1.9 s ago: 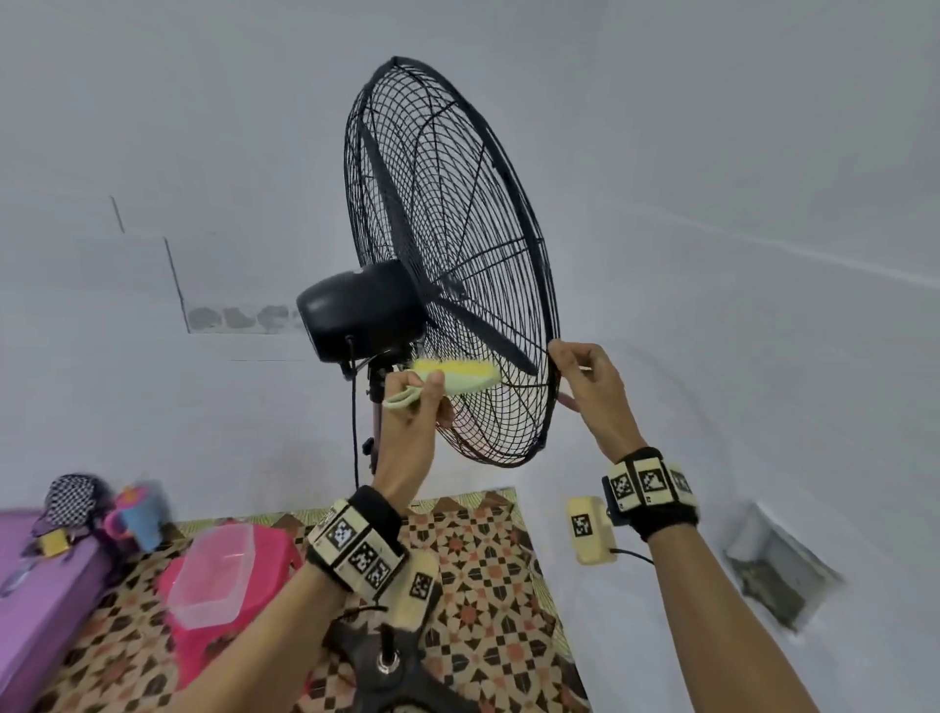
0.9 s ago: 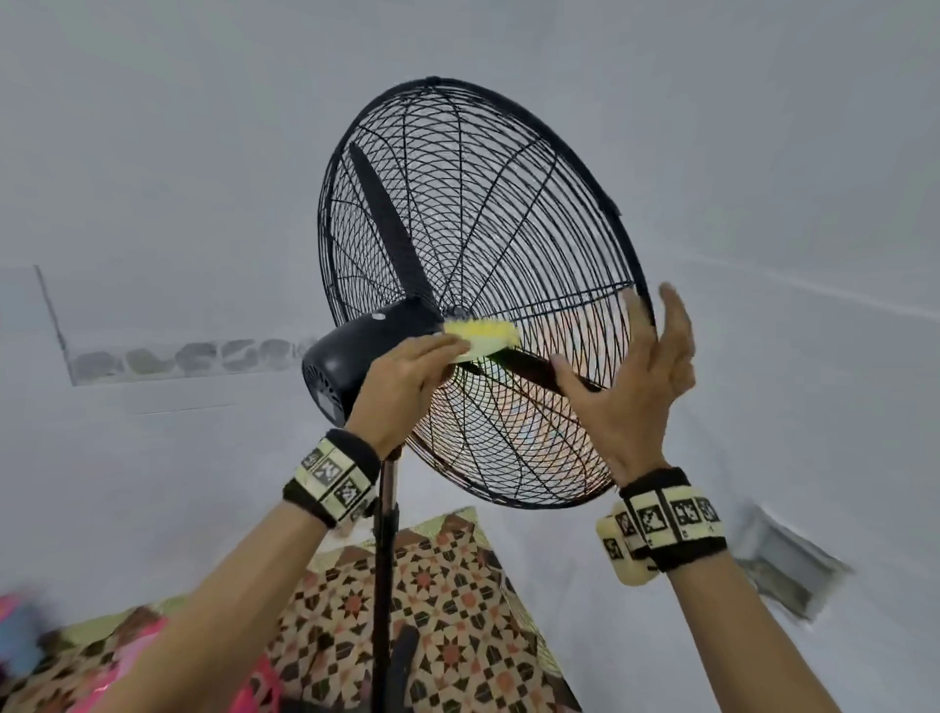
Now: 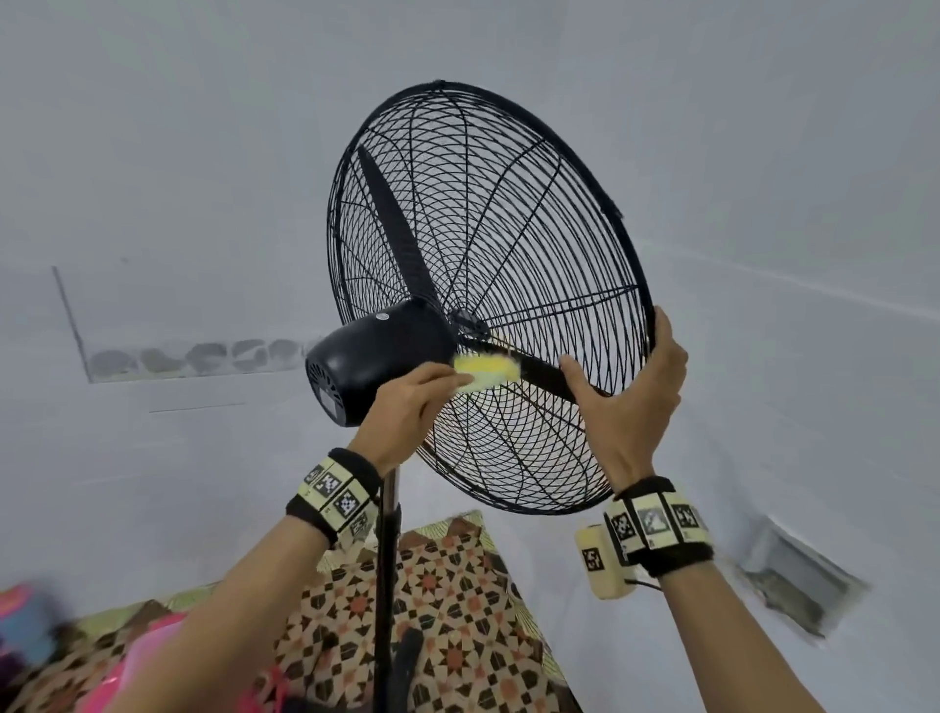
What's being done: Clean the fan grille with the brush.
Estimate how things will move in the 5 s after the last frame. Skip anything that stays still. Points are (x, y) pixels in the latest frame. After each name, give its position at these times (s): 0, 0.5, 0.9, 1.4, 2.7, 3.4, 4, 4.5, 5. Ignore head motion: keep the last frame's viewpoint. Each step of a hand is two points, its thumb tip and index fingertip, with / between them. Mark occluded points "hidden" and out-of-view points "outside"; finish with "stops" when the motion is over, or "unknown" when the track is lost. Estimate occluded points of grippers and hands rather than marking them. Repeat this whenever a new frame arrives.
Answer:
green brush with yellow bristles: (485, 372) (478, 354) (471, 333) (493, 356) (539, 410) (551, 355) (554, 395) (537, 371) (561, 343)
left hand: (451, 386)/(468, 375) (447, 383)/(461, 369) (444, 370)/(458, 353) (465, 384)/(483, 367) (505, 432)/(523, 415) (514, 391)/(534, 369) (529, 419)/(524, 398) (512, 380)/(521, 365) (524, 357)/(540, 336)
right hand: (568, 357)/(657, 317) (566, 360)/(656, 317) (564, 361)/(655, 318) (566, 355)/(644, 329) (645, 365)/(653, 339) (647, 367)/(651, 341) (651, 368)/(651, 345) (653, 367)/(647, 350) (668, 376)/(645, 352)

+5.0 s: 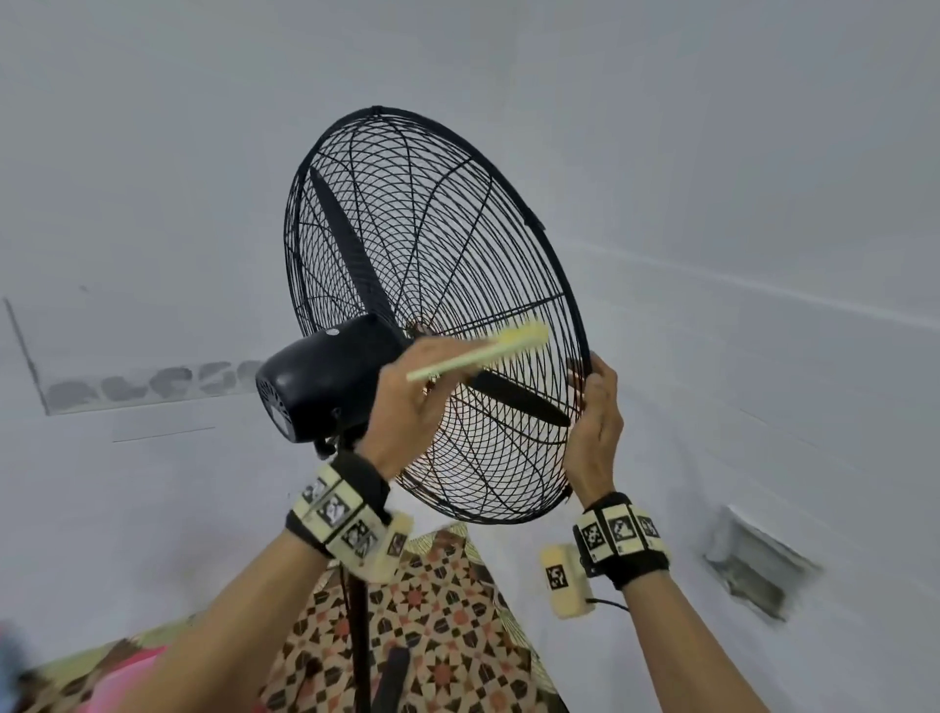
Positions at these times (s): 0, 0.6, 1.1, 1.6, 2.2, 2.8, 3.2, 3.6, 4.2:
green brush with yellow bristles: (496, 348) (534, 417) (567, 453) (570, 425) (572, 316) (590, 436) (588, 411) (590, 376) (575, 378)
left hand: (462, 364)/(475, 343) (499, 421)/(521, 402) (528, 462)/(567, 453) (529, 443)/(568, 430) (527, 347)/(561, 326) (567, 485)/(598, 462) (566, 444)/(597, 428) (545, 397)/(590, 382) (489, 344)/(554, 282)
right hand: (602, 375)/(582, 353) (599, 386)/(574, 386) (591, 394)/(577, 400) (588, 404)/(572, 406) (594, 402)/(567, 401) (581, 424)/(571, 415) (583, 421)/(569, 413) (594, 412)/(574, 406) (580, 395)/(597, 390)

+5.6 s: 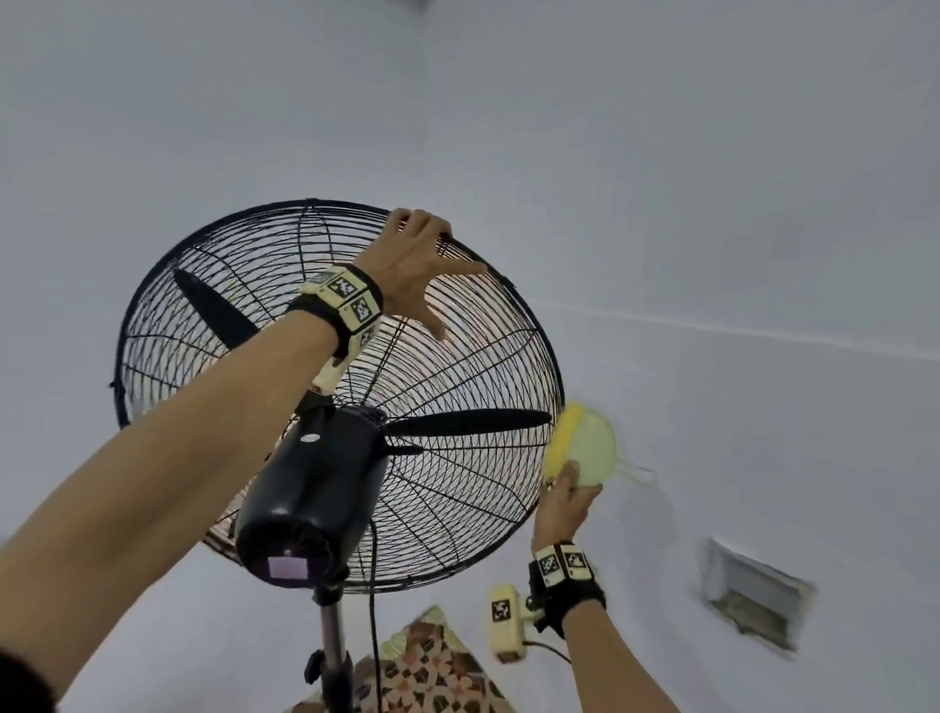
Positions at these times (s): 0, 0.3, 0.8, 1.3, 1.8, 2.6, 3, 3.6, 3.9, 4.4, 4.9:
green brush with yellow bristles: (585, 445) (537, 406) (520, 336) (513, 321) (527, 314) (512, 331) (504, 344) (509, 345) (453, 376) (475, 361) (460, 379)
black pedestal fan: (345, 407) (307, 406) (309, 407) (304, 406) (305, 405) (303, 409) stops
left hand: (448, 342)/(482, 264) (427, 330)/(447, 256) (426, 329)/(441, 255) (432, 335)/(445, 256) (433, 333)/(445, 256) (391, 347)/(387, 236) stops
right hand: (572, 463)/(585, 466) (528, 418)/(537, 428) (513, 339)/(538, 318) (537, 304)/(531, 305) (542, 310)/(542, 305) (526, 348)/(546, 332) (524, 356)/(539, 339) (521, 366)/(546, 353) (470, 392)/(497, 370) (479, 387)/(511, 371) (465, 404)/(497, 388)

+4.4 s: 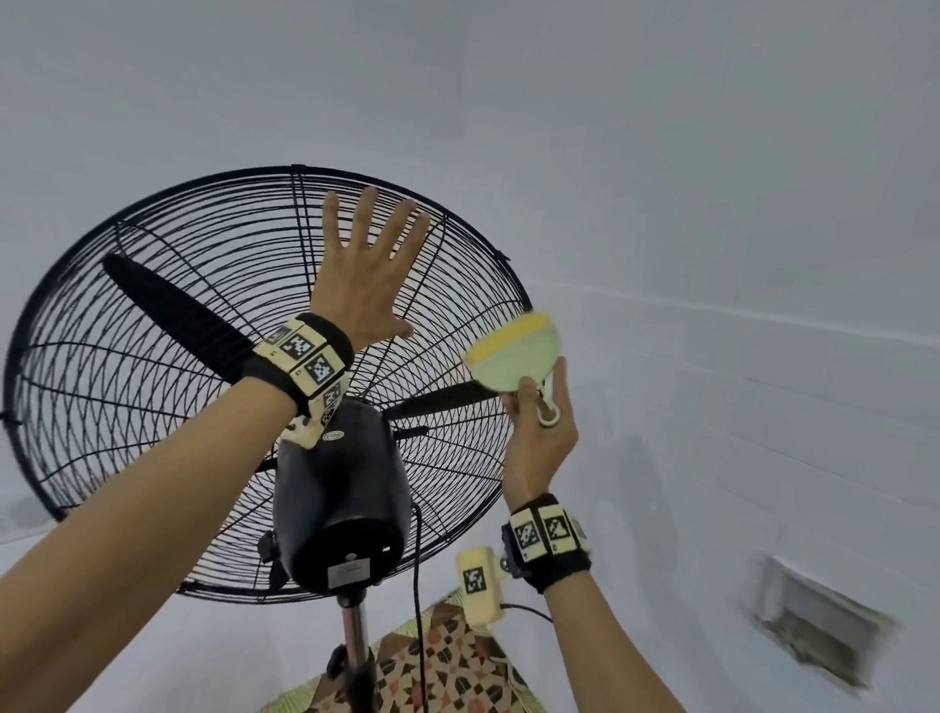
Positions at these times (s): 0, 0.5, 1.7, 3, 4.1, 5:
green brush with yellow bristles: (517, 354) (499, 373) (431, 413) (417, 406) (461, 380) (408, 389)
left hand: (414, 333)/(415, 212) (416, 333)/(417, 213) (413, 331)/(415, 213) (413, 330)/(415, 212) (376, 321)/(371, 196) (367, 323)/(374, 201)
right hand: (521, 384)/(556, 366) (504, 402)/(540, 385) (445, 434)/(448, 423) (438, 429)/(444, 411) (473, 404)/(480, 395) (425, 405)/(432, 405)

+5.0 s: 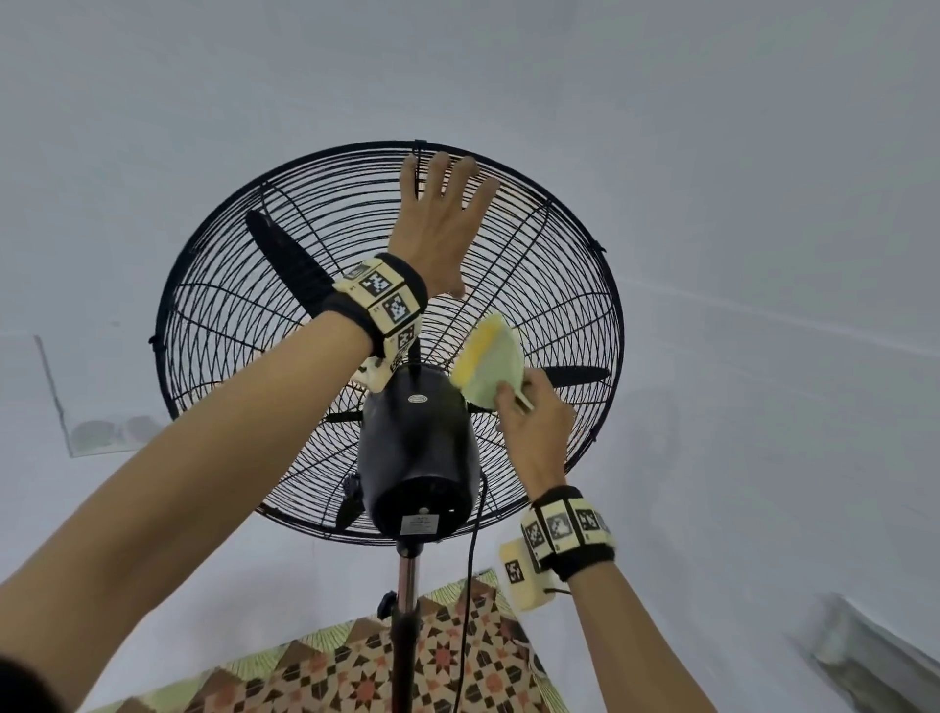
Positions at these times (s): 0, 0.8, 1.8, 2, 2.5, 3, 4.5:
green brush with yellow bristles: (489, 365) (511, 360) (518, 328) (542, 354) (544, 331) (531, 299) (561, 294)
left hand: (459, 297)/(482, 181) (464, 273)/(480, 181) (471, 275)/(482, 185) (464, 270)/(478, 183) (487, 269)/(476, 182) (496, 270)/(479, 183) (501, 275)/(483, 184)
right hand: (504, 382)/(509, 383) (522, 377)/(526, 376) (536, 348)/(566, 300) (554, 360)/(587, 317) (561, 339)/(589, 294) (553, 316)/(579, 269) (579, 303)/(601, 277)

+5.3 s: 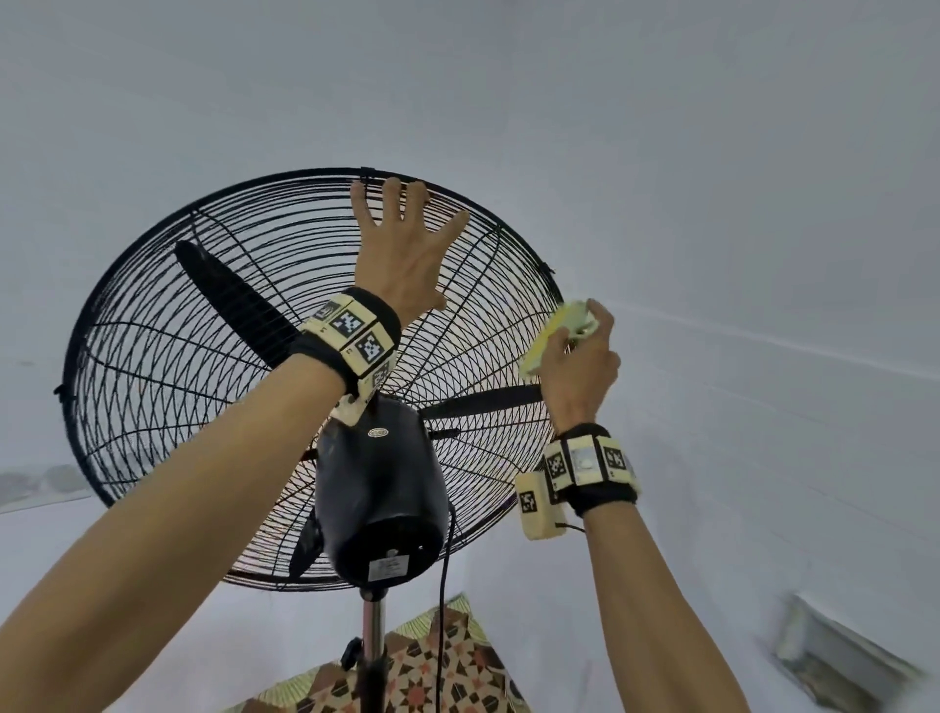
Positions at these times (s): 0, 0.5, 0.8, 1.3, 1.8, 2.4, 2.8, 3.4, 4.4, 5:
green brush with yellow bristles: (560, 334) (567, 311) (547, 296) (564, 273) (573, 272) (589, 314) (573, 274) (585, 312) (549, 213) (523, 253)
left hand: (446, 305)/(456, 208) (443, 303)/(450, 197) (444, 300)/(447, 202) (459, 306)/(446, 199) (461, 308)/(440, 195) (457, 307)/(436, 195) (461, 308)/(442, 197) (460, 305)/(445, 194) (465, 308)/(465, 202) (411, 295)/(413, 180)
right hand: (570, 322)/(590, 300) (585, 294)/(598, 283) (569, 286)/(579, 270) (590, 262)/(599, 251) (594, 257)/(601, 247) (608, 288)/(618, 284) (597, 263)/(607, 253) (609, 284)/(618, 280) (576, 187)/(575, 184) (554, 228)/(556, 219)

